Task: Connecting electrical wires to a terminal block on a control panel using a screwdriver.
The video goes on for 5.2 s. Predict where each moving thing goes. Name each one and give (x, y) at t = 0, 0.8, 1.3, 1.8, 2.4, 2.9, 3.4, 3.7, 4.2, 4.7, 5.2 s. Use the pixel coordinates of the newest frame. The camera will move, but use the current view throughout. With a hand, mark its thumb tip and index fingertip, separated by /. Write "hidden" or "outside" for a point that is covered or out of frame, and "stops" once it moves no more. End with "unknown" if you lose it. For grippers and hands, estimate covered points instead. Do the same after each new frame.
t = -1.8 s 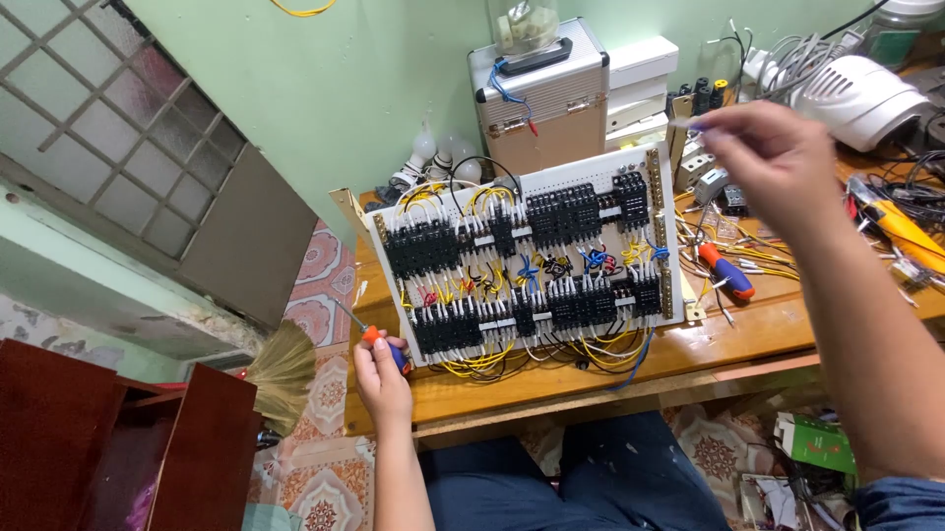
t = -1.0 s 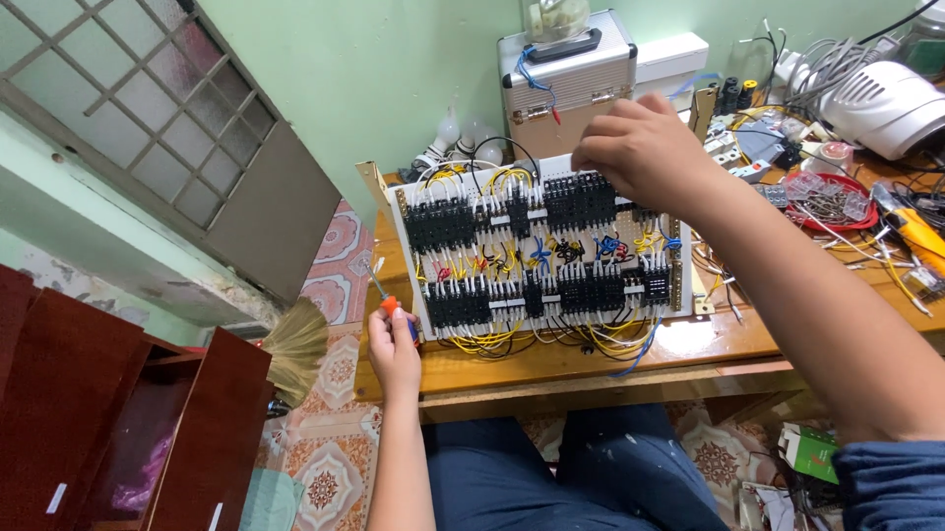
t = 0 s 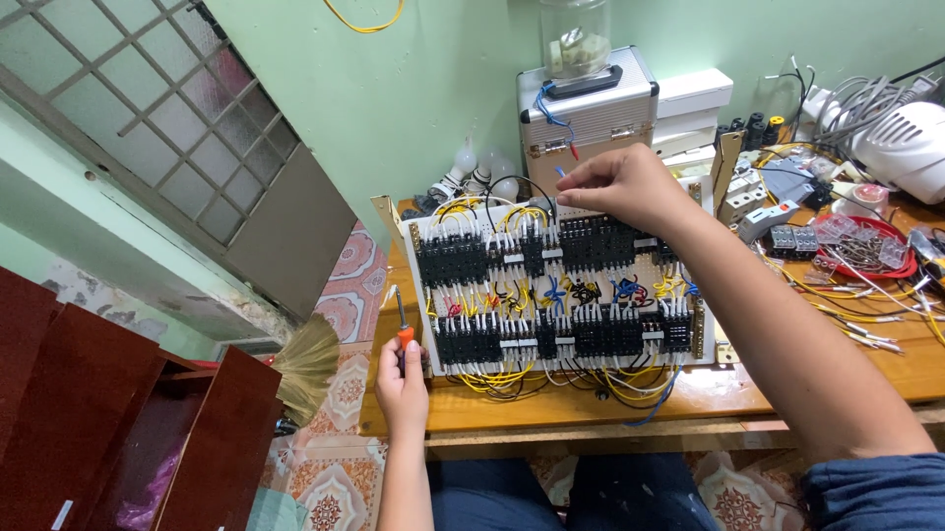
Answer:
orange and blue screwdriver: (406, 336) (538, 255) hidden hidden hidden (600, 261) (581, 247) (572, 246) (550, 238) (496, 293) (508, 298)
blue wire with white ferrules: (561, 173) (539, 127) (502, 156) (514, 158) (523, 135) (524, 129) (531, 130) (530, 131) (548, 143) (503, 184) (508, 159)
left hand: (411, 344)/(413, 340) (538, 267)/(535, 257) (601, 256)/(594, 253) (617, 257)/(606, 258) (603, 270)/(608, 242) (632, 283)/(638, 243) (602, 268)/(603, 237) (612, 270)/(597, 214) (574, 271)/(545, 233) (477, 327)/(480, 296) (497, 329)/(495, 301)
right hand: (564, 201)/(563, 185) (566, 185)/(571, 167) (557, 210)/(560, 188) stops

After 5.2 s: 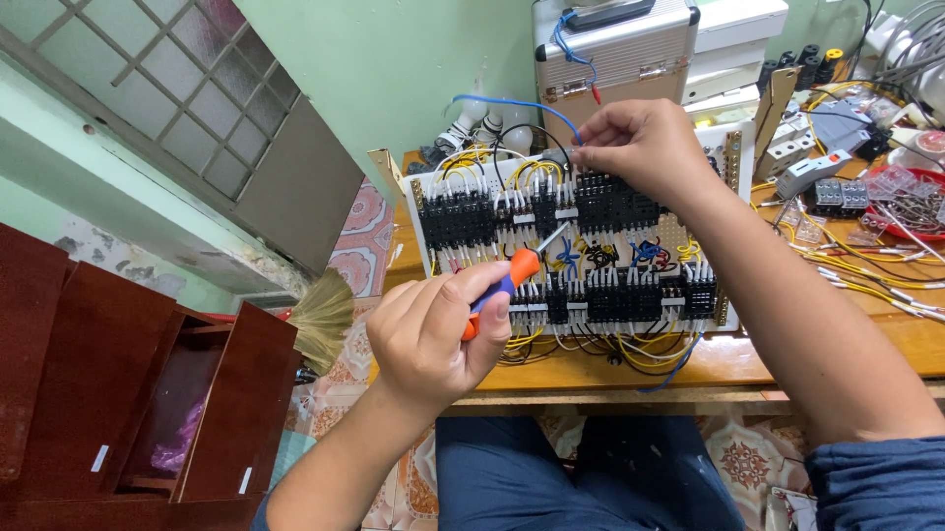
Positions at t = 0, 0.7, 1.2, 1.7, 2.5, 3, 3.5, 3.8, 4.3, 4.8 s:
orange and blue screwdriver: (520, 268) (541, 256) (549, 253) (572, 212) (602, 201) (598, 202) (597, 209) (597, 208) hidden hidden
blue wire with white ferrules: (524, 103) (528, 99) (525, 99) (517, 130) (522, 127) (519, 128) (518, 129) (516, 130) (517, 140) (523, 115)
left hand: (507, 304)/(506, 271) (526, 289)/(527, 257) (528, 282)/(526, 260) (574, 229)/(559, 220) (630, 224)/(628, 197) (606, 225)/(612, 215) (607, 229)/(616, 224) (600, 226)/(608, 220) (609, 219)/(587, 219) (597, 212)/(596, 224)

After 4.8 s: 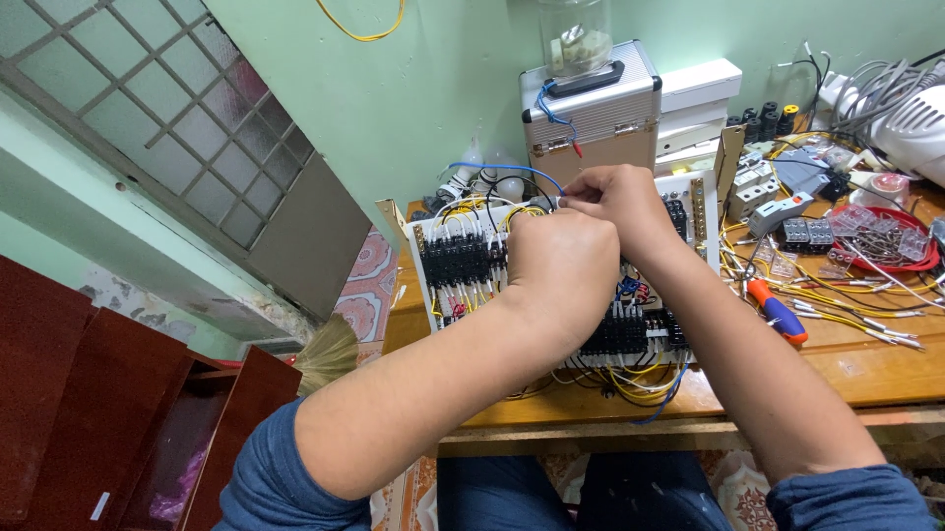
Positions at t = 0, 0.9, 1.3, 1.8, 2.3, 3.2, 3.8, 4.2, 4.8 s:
orange and blue screwdriver: hidden hidden hidden (550, 376) (513, 467) (581, 512) (562, 495) (516, 456) (516, 459)
blue wire with white ferrules: (511, 167) (520, 165) (523, 158) (525, 147) (522, 168) stops
yellow wire with white ferrules: hidden hidden hidden hidden hidden hidden (652, 297) (545, 442) (574, 437)
left hand: (576, 249)/(575, 258) (581, 242)/(580, 255) (582, 265)/(573, 274) (547, 398)/(542, 388) (503, 483)/(514, 451) (577, 522)/(586, 503) (572, 524)/(575, 488) (538, 460)/(536, 454) (529, 465)/(522, 463)
right hand: (567, 204)/(566, 193) (566, 201)/(570, 200) (570, 204)/(570, 195) (565, 195)/(568, 194) (693, 280)/(689, 275) (816, 230)/(808, 229) (657, 304)/(635, 299) (556, 441)/(546, 439) (622, 431)/(609, 424)

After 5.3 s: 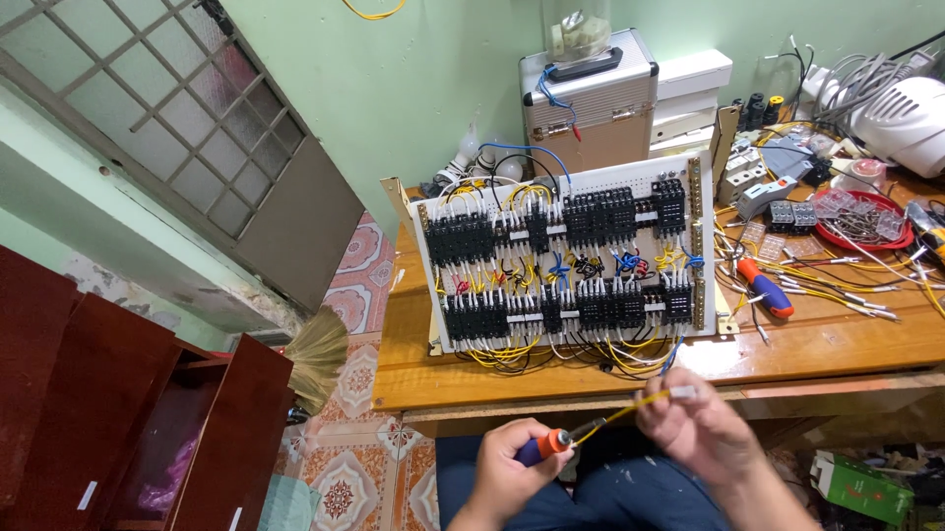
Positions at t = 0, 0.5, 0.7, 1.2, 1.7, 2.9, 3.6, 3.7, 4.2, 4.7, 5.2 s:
orange and blue screwdriver: (552, 442) (575, 442) (579, 443) (545, 356) (538, 238) (593, 227) (586, 226) (585, 226) (581, 225) stops
yellow wire with white ferrules: (626, 410) (647, 420) (653, 426) (661, 317) (610, 160) (588, 147) (607, 152) (607, 153) (614, 149) (607, 152) (598, 139)
left hand: (572, 452)/(560, 453) (591, 452)/(583, 454) (596, 452)/(590, 452) (544, 381)/(536, 360) (534, 259)/(533, 248) (604, 261)/(594, 181) (604, 254)/(603, 185) (607, 256)/(600, 186) (574, 257)/(581, 181) (608, 258)/(596, 198) (599, 256)/(605, 205)
right hand: (697, 417)/(673, 396) (594, 441)/(583, 429) (594, 444)/(583, 429) (618, 330)/(611, 324) (561, 188)/(562, 177) (567, 190)/(564, 181) (563, 189)/(561, 182) (564, 189)/(562, 181) (561, 191)/(560, 184) (557, 195)/(556, 185) (561, 202)/(557, 184)

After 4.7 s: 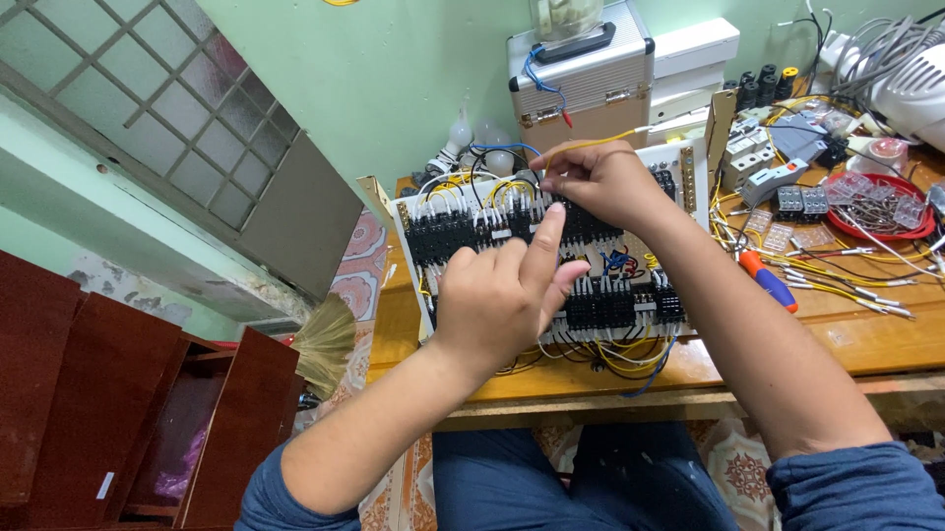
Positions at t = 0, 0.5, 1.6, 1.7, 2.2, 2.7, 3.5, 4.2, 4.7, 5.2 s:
orange and blue screwdriver: (544, 231) (540, 232) (541, 232) (543, 226) (540, 224) (506, 207) (453, 291) (530, 261) (579, 242) (620, 220)
blue wire with white ferrules: (509, 146) (509, 146) (509, 146) (509, 146) (509, 146) (509, 146) (597, 138) (630, 135) (604, 112) (605, 117)
yellow wire with white ferrules: (588, 143) (578, 129) (572, 128) (573, 126) (574, 122) (579, 130) (568, 121) stops
left hand: (578, 264)/(564, 201) (569, 262)/(572, 208) (549, 266)/(568, 248) (543, 264)/(559, 243) (535, 262)/(566, 241) (509, 250)/(511, 231) (444, 322)/(429, 314) (510, 304)/(486, 276) (563, 270)/(557, 243) (617, 252)/(624, 235)
right hand: (538, 188)/(537, 178) (542, 196)/(538, 177) (543, 193)/(543, 180) (543, 191)/(545, 180) (544, 192)/(545, 179) (562, 170)/(546, 169) (660, 97)/(635, 95) (709, 90)/(713, 92) (641, 160)/(651, 152) (624, 179)/(636, 171)

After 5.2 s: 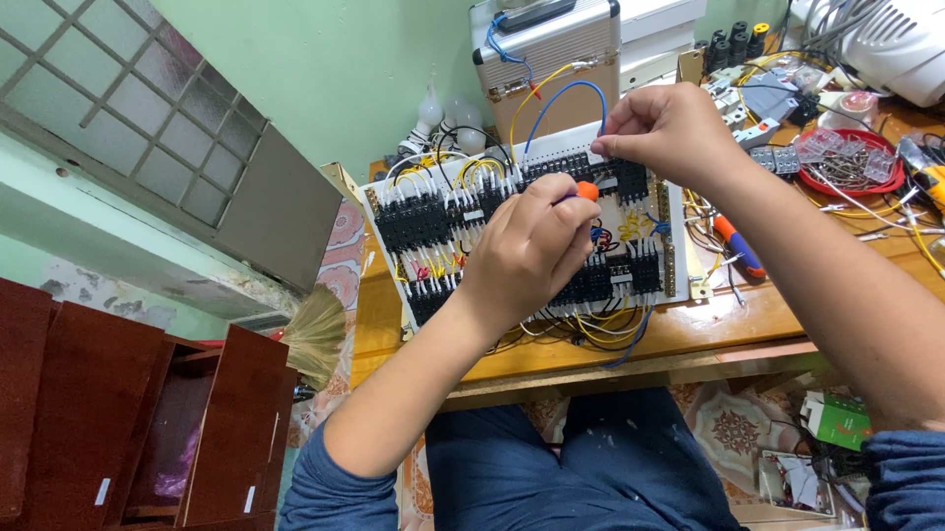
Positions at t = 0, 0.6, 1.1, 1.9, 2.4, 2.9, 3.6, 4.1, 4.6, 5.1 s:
orange and blue screwdriver: (585, 193) (615, 188) (629, 192) (638, 197) (631, 213) (625, 205) (580, 344) (564, 365) (562, 366) (575, 361)
left hand: (585, 226)/(590, 208) (610, 208)/(630, 201) (656, 226)/(672, 228) (683, 224)/(700, 177) (694, 227)/(667, 201) (684, 216)/(660, 178) (580, 373)/(572, 351) (555, 382)/(551, 369) (551, 380)/(548, 370) (562, 380)/(559, 366)

